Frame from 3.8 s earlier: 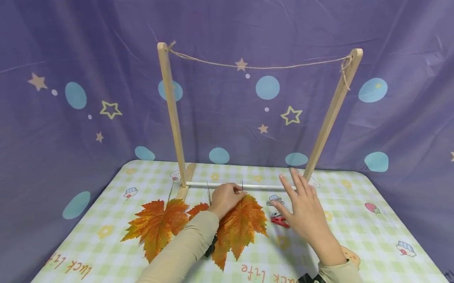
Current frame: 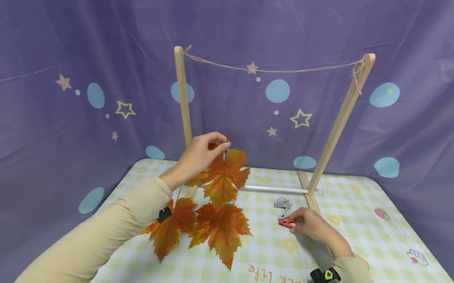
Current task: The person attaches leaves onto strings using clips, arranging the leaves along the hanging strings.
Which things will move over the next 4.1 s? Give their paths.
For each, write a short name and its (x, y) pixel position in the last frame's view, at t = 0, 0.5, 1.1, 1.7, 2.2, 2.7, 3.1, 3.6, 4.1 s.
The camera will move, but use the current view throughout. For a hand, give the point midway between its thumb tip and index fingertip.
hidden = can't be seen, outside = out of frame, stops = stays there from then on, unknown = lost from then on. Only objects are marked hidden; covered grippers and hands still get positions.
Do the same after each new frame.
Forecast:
orange maple leaf: (224, 175) (214, 154) (211, 143) (211, 139) (211, 140) (212, 140) (213, 138) stops
red clip: (287, 223) (287, 224) (289, 215) (276, 182) (266, 155) (251, 131) (244, 117) (238, 98) (230, 83)
left hand: (225, 145) (213, 123) (211, 111) (210, 106) (210, 107) (211, 108) (211, 106) stops
right hand: (284, 226) (284, 227) (285, 216) (272, 183) (263, 155) (249, 130) (244, 116) (236, 96) (230, 80)

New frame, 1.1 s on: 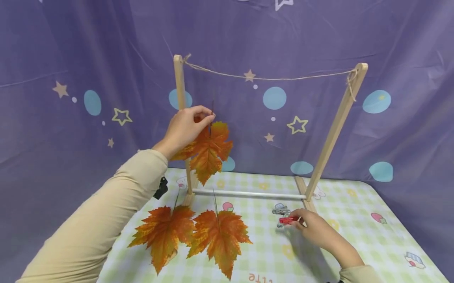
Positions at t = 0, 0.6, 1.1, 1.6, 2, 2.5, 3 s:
red clip: (288, 220) (275, 188) (264, 160) (249, 137) (243, 123) (236, 105) (229, 90)
right hand: (284, 221) (271, 188) (262, 160) (247, 136) (242, 122) (235, 103) (228, 87)

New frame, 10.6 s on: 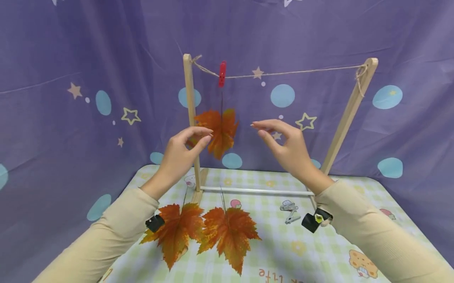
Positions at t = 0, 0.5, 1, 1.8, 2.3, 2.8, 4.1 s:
left hand: (206, 135) (215, 150) (220, 164) (224, 183) (222, 189) (219, 196) (223, 204)
right hand: (250, 129) (263, 152) (273, 168) (281, 186) (283, 195) (286, 198) (283, 205)

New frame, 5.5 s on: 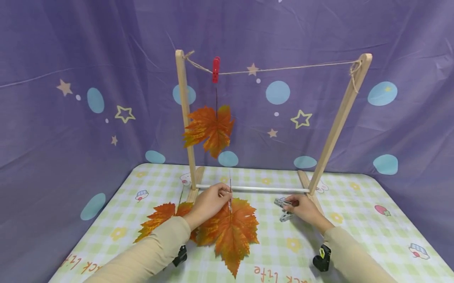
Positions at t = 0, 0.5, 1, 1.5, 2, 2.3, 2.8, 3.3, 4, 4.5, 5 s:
orange maple leaf: (231, 228) (232, 220) (229, 210) (234, 191) (237, 171) (240, 161) (243, 151) (245, 145) (245, 139) stops
gray clip: (283, 203) (284, 203) (284, 202) (283, 203) (284, 202) (284, 202) (284, 202) (284, 202) (287, 199) (287, 181) (285, 165)
left hand: (228, 193) (231, 185) (228, 175) (234, 158) (237, 138) (240, 132) (244, 119) (244, 112) (244, 106) (242, 105) (240, 103)
right hand: (279, 204) (279, 204) (280, 204) (279, 204) (280, 204) (280, 204) (280, 204) (280, 204) (282, 199) (284, 180) (281, 164)

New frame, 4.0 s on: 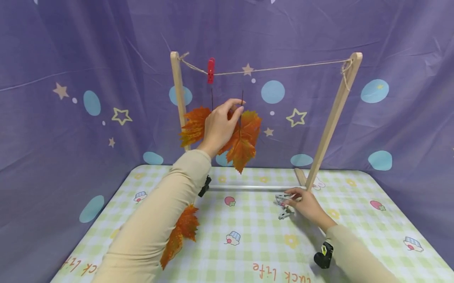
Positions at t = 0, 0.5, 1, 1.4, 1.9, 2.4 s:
gray clip: (284, 197) (283, 178) (281, 163) (280, 142) (272, 120) (269, 98)
right hand: (279, 197) (280, 178) (277, 162) (277, 139) (270, 117) (266, 95)

